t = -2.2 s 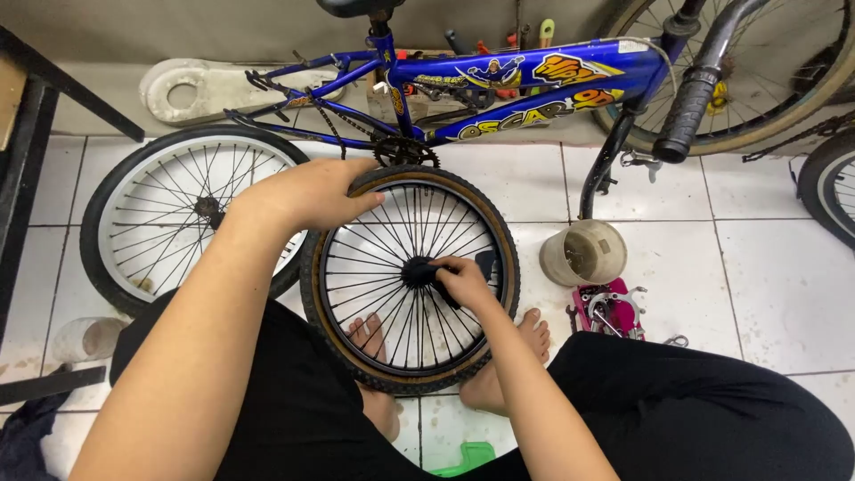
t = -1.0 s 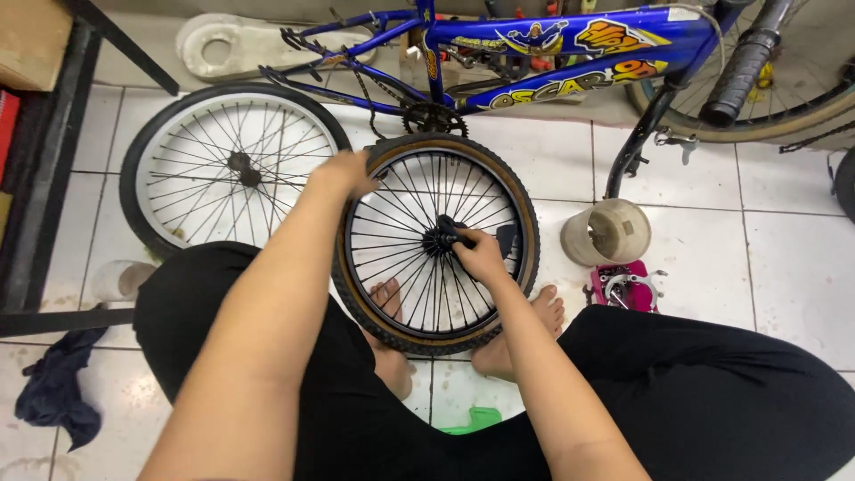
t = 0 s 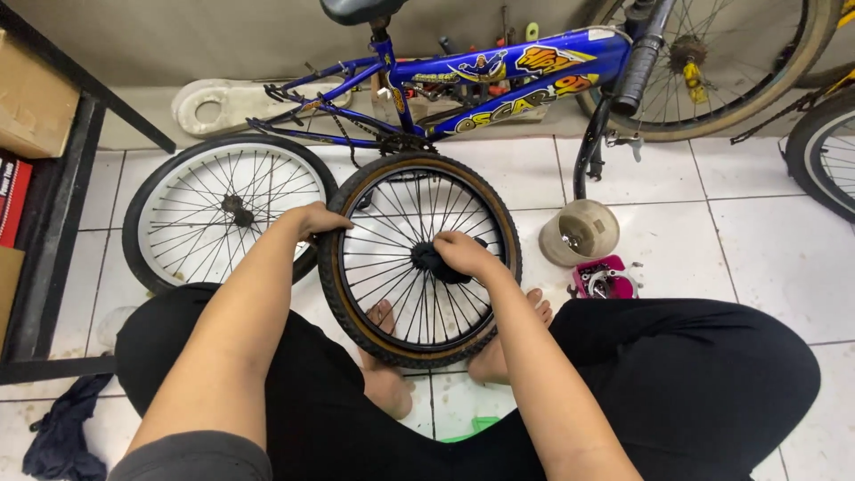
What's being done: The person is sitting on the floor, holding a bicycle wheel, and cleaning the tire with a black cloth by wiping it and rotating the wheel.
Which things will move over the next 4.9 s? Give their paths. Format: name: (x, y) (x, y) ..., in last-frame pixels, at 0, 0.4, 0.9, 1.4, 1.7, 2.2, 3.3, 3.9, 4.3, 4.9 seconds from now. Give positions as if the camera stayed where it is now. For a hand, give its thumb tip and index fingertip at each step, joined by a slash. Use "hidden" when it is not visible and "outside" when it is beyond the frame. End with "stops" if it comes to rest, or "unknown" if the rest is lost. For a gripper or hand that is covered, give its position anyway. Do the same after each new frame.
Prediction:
black-rimmed bicycle wheel with tan sidewall: (422, 258) (436, 250) (470, 265) (481, 250) (467, 246) (452, 227) (422, 261) (426, 270) (436, 267) (434, 259)
black cloth: (442, 263) (455, 249) (544, 279) (525, 240) (525, 250) (557, 163) (467, 292) (474, 302) (480, 280) (382, 188)
small metal bearing ring: hidden hidden hidden hidden hidden hidden hidden (447, 264) (477, 221) (468, 146)
left hand: (355, 228)/(331, 215) (406, 187)/(384, 183) (491, 215)/(441, 165) (448, 174)/(415, 114) (426, 181)/(393, 159) (429, 163)/(390, 164) (370, 191)/(359, 177) (371, 220)/(364, 190) (394, 221)/(378, 192) (405, 148)/(391, 133)
right hand: (433, 246)/(430, 245) (452, 227)/(438, 228) (484, 257)/(493, 239) (530, 232)/(525, 205) (509, 219)/(518, 180) (546, 158)/(552, 134) (430, 257)/(448, 256) (433, 264)/(451, 262) (460, 220)/(467, 221) (470, 133)/(463, 145)

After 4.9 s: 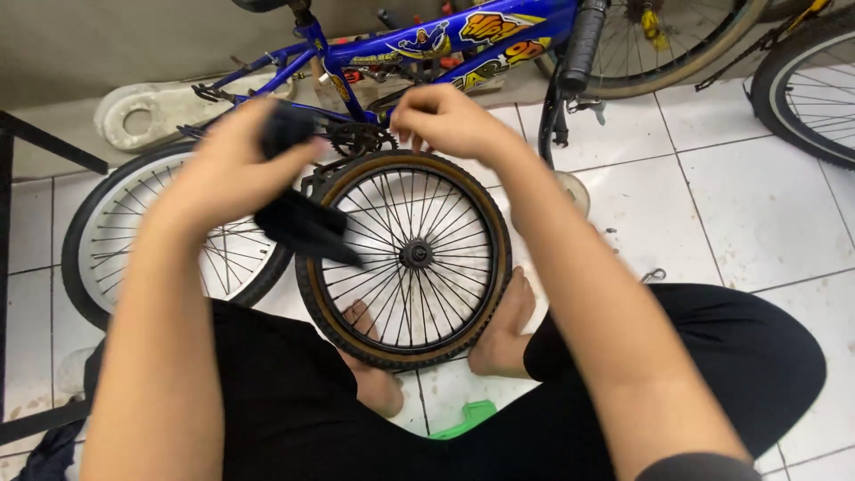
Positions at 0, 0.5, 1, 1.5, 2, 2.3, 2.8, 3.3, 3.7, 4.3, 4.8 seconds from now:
black cloth: (297, 200) (344, 257) (357, 276) (339, 243) (349, 249) (351, 252) (351, 253) (358, 261) (359, 263) (364, 259) (384, 243)
left hand: (314, 152)/(299, 133) (331, 231)/(319, 245) (366, 279)/(353, 279) (366, 265)/(366, 250) (371, 269)/(370, 254) (370, 271)/(369, 255) (370, 270)/(364, 261) (374, 274)/(359, 265) (374, 272)/(358, 263) (385, 266)/(361, 259) (380, 256)/(388, 238)
right hand: (398, 121)/(394, 134) (533, 214)/(539, 214) (533, 225)/(529, 217) (533, 233)/(534, 236) (511, 204)/(519, 196) (501, 190)/(505, 191) (495, 199)/(499, 213) (498, 203)/(507, 229) (500, 208)/(517, 231) (502, 206)/(507, 214) (498, 211)/(506, 220)

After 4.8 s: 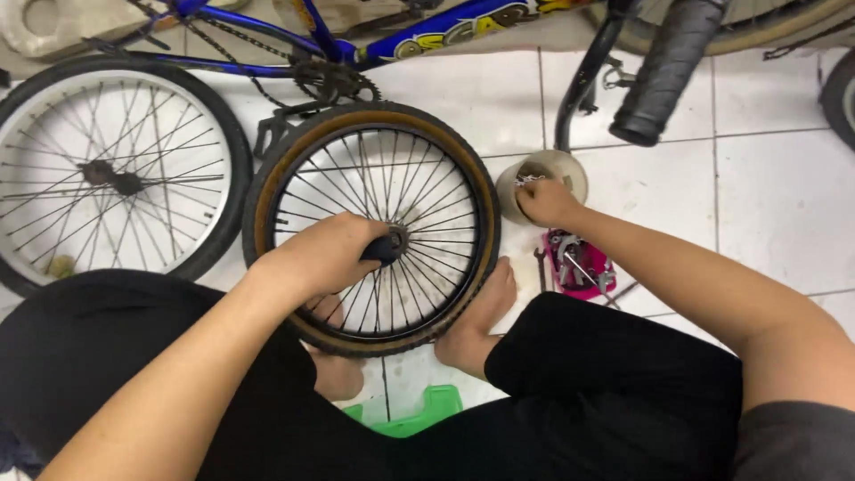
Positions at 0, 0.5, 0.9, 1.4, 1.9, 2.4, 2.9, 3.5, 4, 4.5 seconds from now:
black cloth: (379, 249) (382, 245) (371, 244) (364, 223) (241, 172) (168, 120) (171, 147) (181, 154) (181, 163) (214, 178)
small yellow-brown sponge: hidden hidden (541, 204) (526, 215) (400, 157) (380, 143) (317, 173) (285, 275) (313, 305) (313, 187)
left hand: (372, 268)/(384, 241) (380, 261)/(386, 229) (388, 259)/(380, 234) (356, 226)/(378, 189) (243, 129)/(269, 84) (203, 112)/(200, 90) (205, 122)/(205, 102) (219, 127)/(219, 108) (227, 138)/(232, 118) (253, 155)/(254, 126)
right hand: (518, 193)/(524, 203) (525, 183)/(526, 195) (541, 216)/(540, 198) (524, 228)/(518, 210) (403, 168)/(406, 153) (373, 149)/(380, 143) (310, 181)/(312, 174) (283, 289)/(287, 287) (328, 312)/(333, 308) (315, 200)/(305, 199)

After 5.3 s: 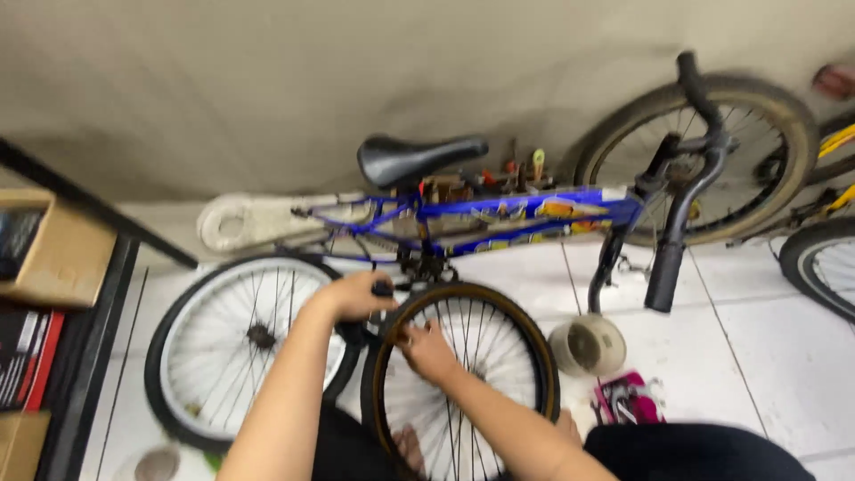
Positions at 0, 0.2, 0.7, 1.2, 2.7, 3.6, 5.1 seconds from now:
black cloth: (366, 314) (360, 318) (356, 311) (362, 308) (357, 310) (356, 322) (377, 330)
small yellow-brown sponge: (398, 335) (399, 324) (444, 285) (472, 286) hidden hidden (466, 323)
right hand: (401, 347)/(400, 347) (395, 333)/(395, 335) (446, 296)/(444, 293) (473, 298)/(471, 295) (533, 363)/(533, 364) (434, 462)/(443, 459) (470, 333)/(470, 324)

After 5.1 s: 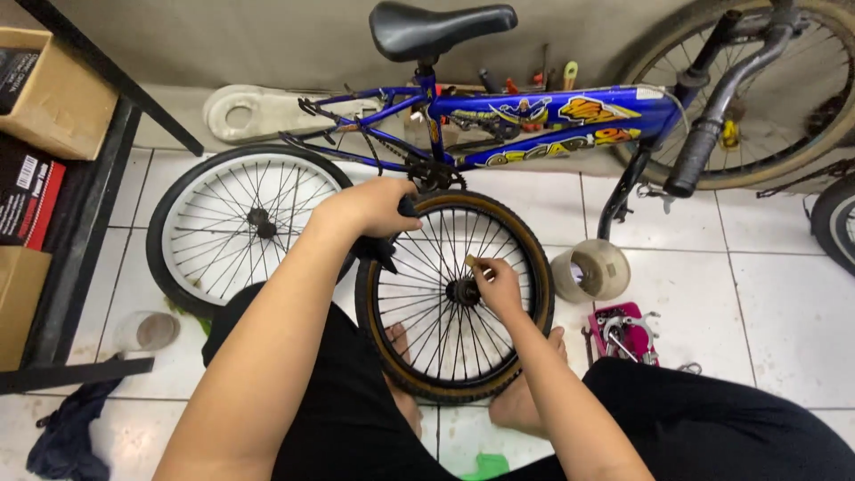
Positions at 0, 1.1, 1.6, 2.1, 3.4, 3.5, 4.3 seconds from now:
black-rimmed bicycle wheel with tan sidewall: (456, 294) (449, 284) (453, 279) (456, 286) (455, 280) (453, 281) (457, 274)
black cloth: (383, 239) (413, 206) (416, 210) (426, 215) (420, 213) (419, 216) (412, 217)
small yellow-brown sponge: (472, 262) (462, 214) hidden hidden (440, 344) (412, 308) (385, 324)
left hand: (418, 226)/(412, 201) (421, 214)/(416, 196) (425, 218)/(418, 198) (434, 224)/(429, 201) (431, 222)/(428, 201) (428, 223)/(425, 202) (423, 228)/(420, 198)
right hand: (475, 271)/(475, 263) (463, 221)/(463, 215) (521, 255)/(520, 253) (532, 311)/(530, 313) (437, 360)/(442, 358) (404, 318)/(407, 317) (385, 330)/(383, 328)

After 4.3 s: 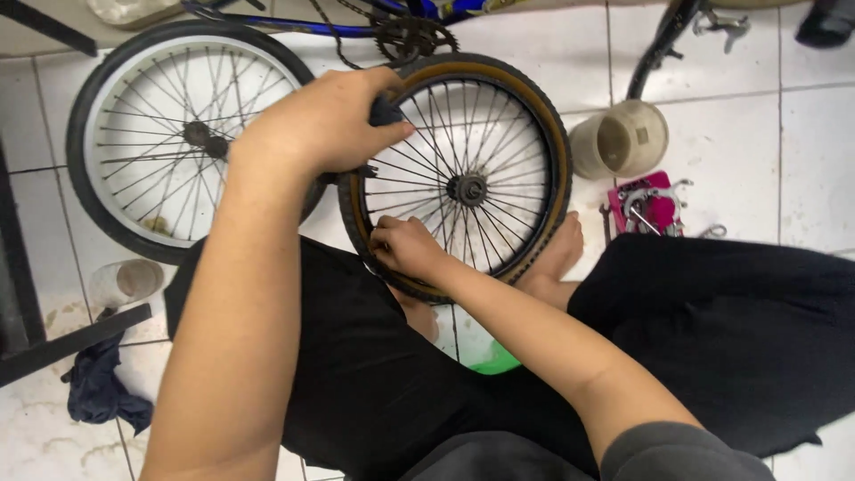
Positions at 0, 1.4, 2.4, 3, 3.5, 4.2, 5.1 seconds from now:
black-rimmed bicycle wheel with tan sidewall: (456, 183) (458, 180) (455, 188) (441, 173) (447, 174) (459, 173) (453, 191)
black cloth: (382, 116) (366, 92) (354, 86) (361, 85) (361, 91) (371, 92) (299, 138)
small yellow-brown sponge: (378, 244) (373, 210) (377, 158) (441, 113) (485, 82) hidden hidden
left hand: (399, 133)/(390, 83) (393, 101)/(378, 43) (375, 99)/(359, 61) (376, 97)/(362, 63) (379, 102)/(367, 72) (391, 108)/(378, 78) (364, 89)/(338, 45)
right hand: (380, 251)/(377, 248) (374, 211)/(376, 212) (383, 167)/(379, 158) (386, 136)/(387, 134) (485, 88)/(487, 83) (549, 162)/(548, 162) (486, 285)/(491, 288)

